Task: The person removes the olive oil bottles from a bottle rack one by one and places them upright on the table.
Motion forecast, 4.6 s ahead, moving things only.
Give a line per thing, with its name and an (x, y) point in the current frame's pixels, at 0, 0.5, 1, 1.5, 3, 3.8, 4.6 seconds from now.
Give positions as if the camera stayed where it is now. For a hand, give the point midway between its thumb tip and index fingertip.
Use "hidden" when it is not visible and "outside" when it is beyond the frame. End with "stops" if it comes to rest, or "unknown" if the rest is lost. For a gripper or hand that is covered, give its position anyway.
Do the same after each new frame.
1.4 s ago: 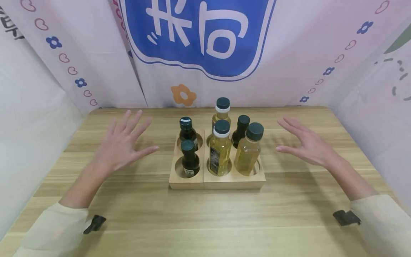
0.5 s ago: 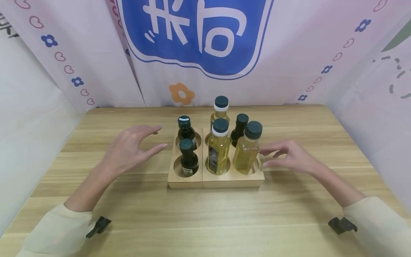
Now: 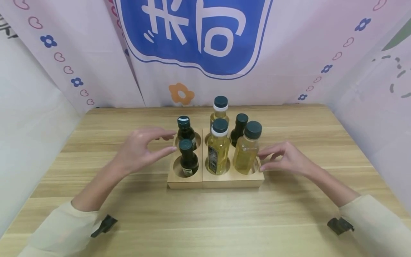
small dark bottle with white label: (188, 159) (188, 159) (188, 159) (188, 159) (188, 159) (186, 152) (183, 145)
left hand: (170, 142) (182, 146) (184, 148) (184, 149) (183, 146) (180, 136) (176, 128)

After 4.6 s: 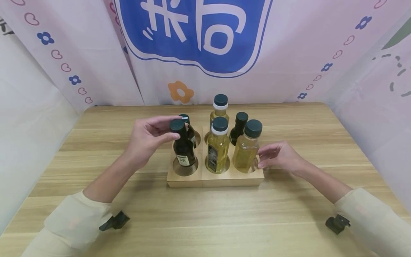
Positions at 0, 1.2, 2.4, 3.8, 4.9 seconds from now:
small dark bottle with white label: (182, 144) (171, 136) (160, 129) (152, 125) (147, 121)
left hand: (176, 127) (163, 113) (148, 108) (140, 106) (137, 102)

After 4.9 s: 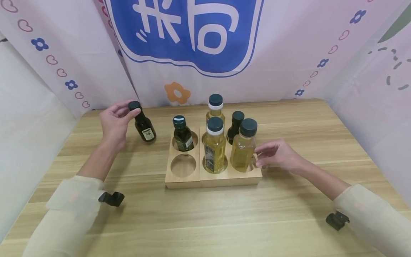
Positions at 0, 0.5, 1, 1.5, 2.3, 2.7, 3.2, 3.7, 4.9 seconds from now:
left hand: (133, 105) (129, 103) (127, 103) (126, 103) (126, 103) (124, 103) (126, 100) (141, 102) (168, 117)

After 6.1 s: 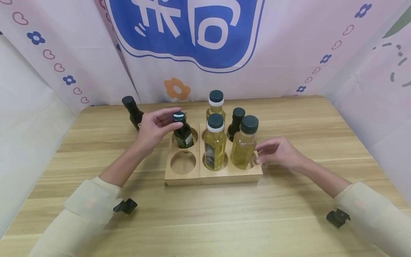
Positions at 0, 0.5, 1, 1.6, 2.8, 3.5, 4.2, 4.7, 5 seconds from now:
small dark bottle with green label: (183, 131) (183, 130) (182, 131) (182, 131) (178, 124) (174, 117) (168, 110) (165, 108) (162, 107)
left hand: (177, 117) (177, 117) (176, 116) (174, 116) (170, 103) (164, 95) (158, 89) (152, 87) (149, 86)

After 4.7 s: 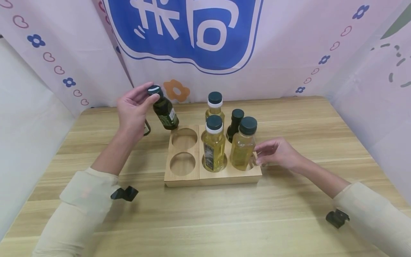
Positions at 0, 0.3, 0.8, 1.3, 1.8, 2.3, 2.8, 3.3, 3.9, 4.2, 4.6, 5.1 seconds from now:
small dark bottle with green label: (164, 109) (161, 108) (160, 107) (164, 108) (164, 110) (162, 113) (159, 114) stops
left hand: (151, 89) (148, 88) (148, 87) (152, 89) (152, 92) (152, 96) (150, 97) stops

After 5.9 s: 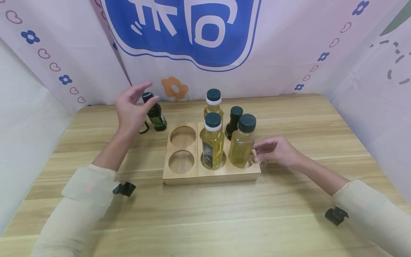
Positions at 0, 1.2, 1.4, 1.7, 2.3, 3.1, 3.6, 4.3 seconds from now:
left hand: (150, 90) (190, 109) (197, 113) (204, 121) (208, 123) (209, 122) (209, 121) (204, 112)

